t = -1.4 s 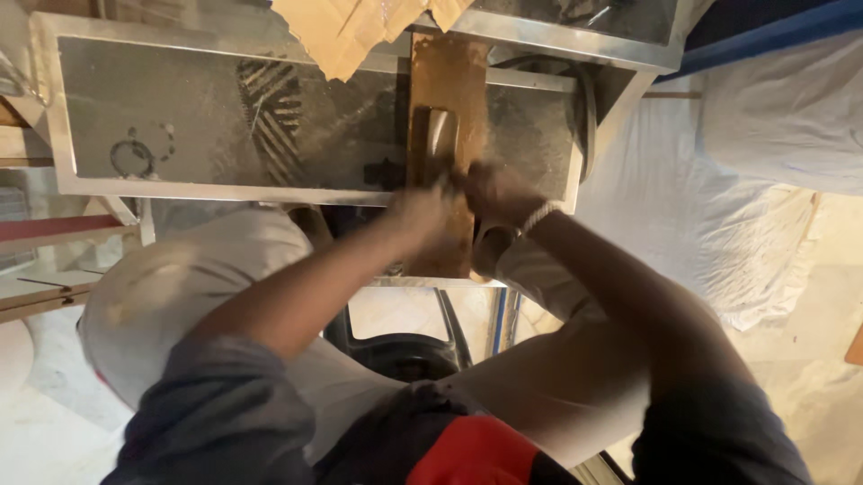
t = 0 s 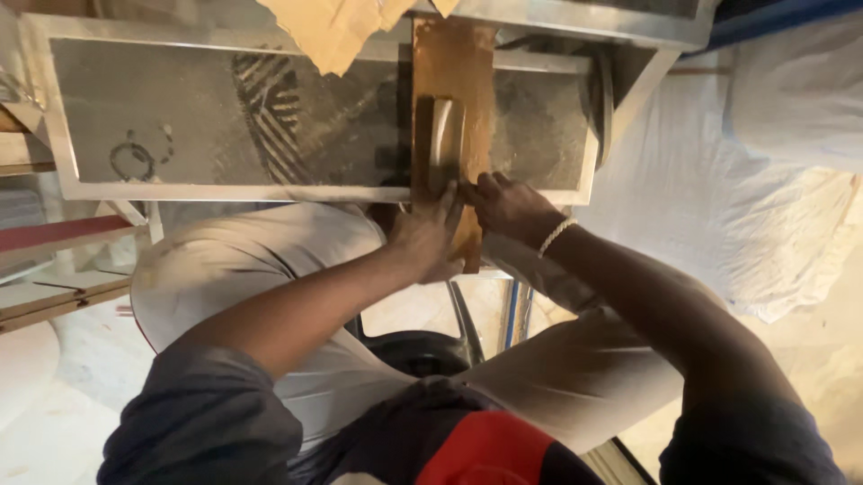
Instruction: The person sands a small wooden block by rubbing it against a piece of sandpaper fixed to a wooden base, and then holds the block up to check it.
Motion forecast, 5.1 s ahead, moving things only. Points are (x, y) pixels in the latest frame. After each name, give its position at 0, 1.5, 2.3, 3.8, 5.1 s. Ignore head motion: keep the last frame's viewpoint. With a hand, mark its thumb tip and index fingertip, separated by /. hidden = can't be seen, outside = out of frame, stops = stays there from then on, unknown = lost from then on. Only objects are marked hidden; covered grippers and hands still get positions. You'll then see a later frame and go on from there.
flat metal plane blade: (467, 193) (464, 118) (610, 154) (594, 143) (605, 138)
left hand: (455, 209)/(457, 172) (454, 192)/(454, 148) (601, 87)/(588, 113) (610, 133)/(586, 121) (593, 112)/(574, 102)
right hand: (482, 189)/(460, 175) (480, 136)/(469, 112) (658, 151)/(607, 157) (646, 131)/(577, 124) (664, 129)/(596, 120)

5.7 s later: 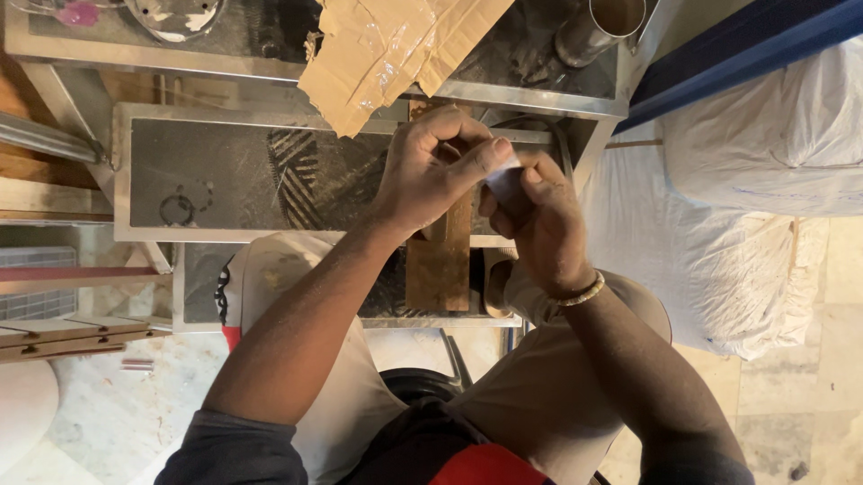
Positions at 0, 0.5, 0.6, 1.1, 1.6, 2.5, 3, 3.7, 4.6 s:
flat metal plane blade: (508, 182) (515, 162) (514, 157) (514, 155) (525, 123) (506, 151) (497, 163) (452, 176) (452, 187)
left hand: (502, 153)/(491, 156) (493, 160)/(484, 154) (493, 155)/(484, 151) (496, 157)/(485, 149) (495, 128)/(490, 125) (515, 132)/(512, 125) (458, 129)/(454, 123) (438, 171)/(444, 169) (420, 206)/(431, 191)
right hand: (537, 172)/(499, 166) (550, 167)/(512, 160) (540, 164)/(510, 163) (533, 165)/(509, 163) (555, 134)/(554, 121) outside (504, 161)/(509, 156) (461, 196)/(469, 184) (460, 195)/(447, 171)

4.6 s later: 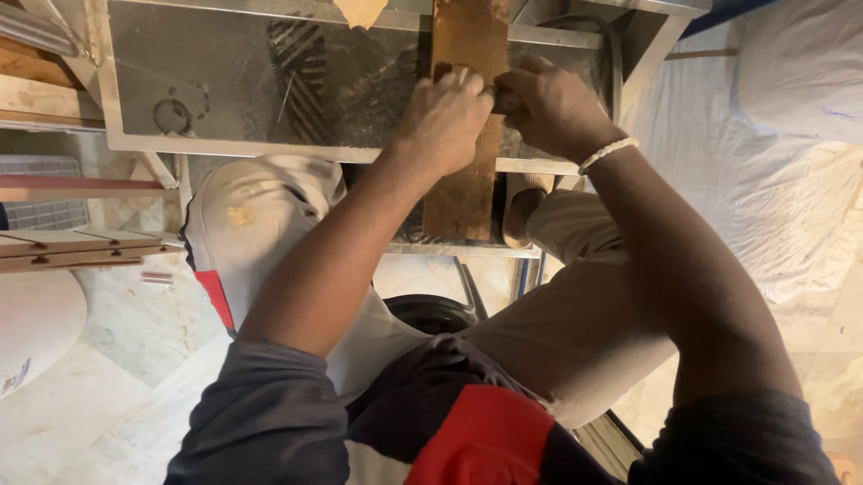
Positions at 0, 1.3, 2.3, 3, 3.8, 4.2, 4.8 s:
flat metal plane blade: (502, 100) (477, 105) (475, 117) (485, 91) (484, 114) (483, 130) (484, 96)
left hand: (460, 122)/(475, 104) (464, 164)/(461, 142) (462, 181)/(458, 147) (476, 160)/(460, 137) (486, 165)/(475, 113) (477, 180)/(469, 131) (493, 163)/(465, 115)
right hand: (511, 111)/(499, 79) (476, 118)/(468, 101) (483, 131)/(463, 109) (497, 107)/(474, 90) (498, 123)/(485, 108) (490, 143)/(479, 126) (495, 108)/(483, 89)

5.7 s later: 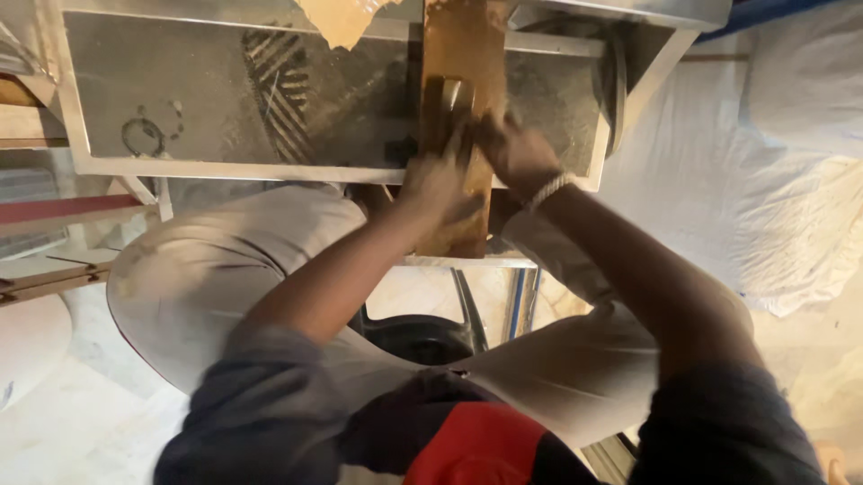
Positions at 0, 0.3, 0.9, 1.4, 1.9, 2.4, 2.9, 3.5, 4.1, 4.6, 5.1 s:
flat metal plane blade: (475, 129) (472, 113) (471, 186) (469, 151) (470, 109) (473, 100) (527, 168) (594, 91) (601, 70) (577, 69) (578, 65)
left hand: (470, 191)/(463, 138) (478, 185)/(449, 154) (460, 205)/(463, 168) (452, 199)/(454, 165) (468, 182)/(447, 153) (462, 159)/(451, 140) (502, 125)/(491, 110) (612, 40)/(601, 54) (581, 64)/(578, 49) (573, 88)/(597, 43) (570, 80)/(603, 19)
right hand: (492, 155)/(475, 130) (485, 136)/(471, 114) (488, 190)/(466, 163) (484, 169)/(467, 149) (480, 129)/(470, 106) (485, 121)/(476, 103) (555, 181)/(528, 177) (617, 99)/(597, 79) (596, 101)/(566, 90) (575, 101)/(549, 91) (573, 102)/(555, 95)

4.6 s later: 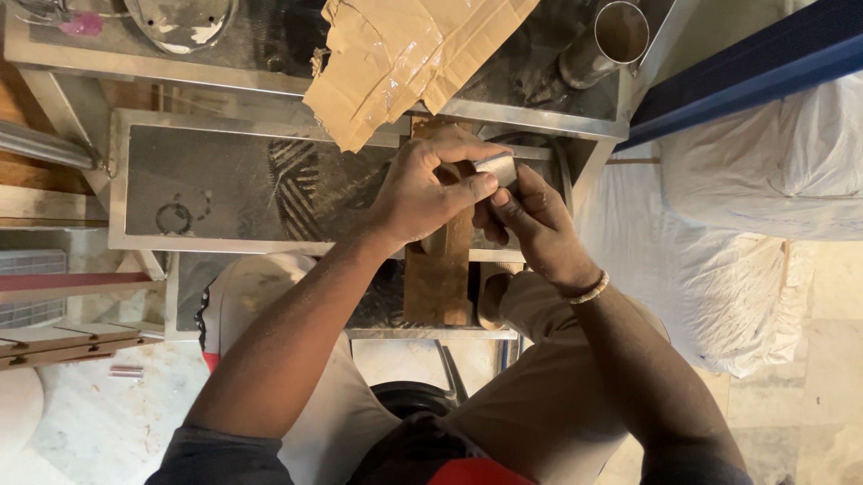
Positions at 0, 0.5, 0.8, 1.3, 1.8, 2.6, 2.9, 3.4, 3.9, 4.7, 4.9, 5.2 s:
left hand: (492, 183)/(504, 155) (490, 178)/(501, 142) (493, 175)/(501, 141) (494, 174)/(502, 141) (492, 163)/(483, 149) (484, 146)/(474, 155) (490, 168)/(489, 155) (480, 150)/(486, 152) (489, 162)/(488, 158) (484, 144)/(468, 151) (499, 177)/(487, 169) (483, 144)/(473, 148)
right hand: (499, 191)/(483, 185) (499, 192)/(488, 188) (503, 188)/(491, 187) (501, 188)/(490, 186) (502, 189)/(492, 185) (496, 188)/(487, 156) (502, 191)/(497, 149) (494, 199)/(500, 147) (498, 199)/(509, 145) (489, 195)/(510, 142) (489, 198)/(509, 143) (489, 199)/(508, 150)

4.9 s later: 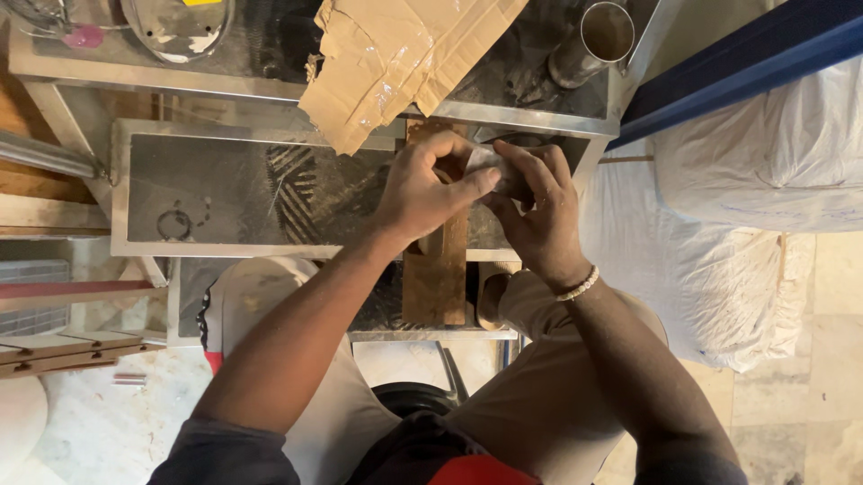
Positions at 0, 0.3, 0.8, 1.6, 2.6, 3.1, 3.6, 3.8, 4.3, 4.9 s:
left hand: (491, 176)/(480, 169) (475, 144)/(466, 149) (485, 149)/(476, 159) (484, 175)/(476, 167) (490, 197)/(481, 173) (485, 157)/(480, 159) (490, 179)/(483, 165) (495, 193)/(485, 163) (476, 138)/(463, 145) (480, 139)/(476, 150)
right hand: (482, 196)/(500, 142) (482, 197)/(499, 149) (480, 198)/(496, 150) (486, 190)/(506, 145) (492, 189)/(509, 145) (484, 192)/(505, 147) (483, 196)/(504, 149) (484, 196)/(498, 153) (475, 200)/(498, 152) (478, 197)/(511, 157)

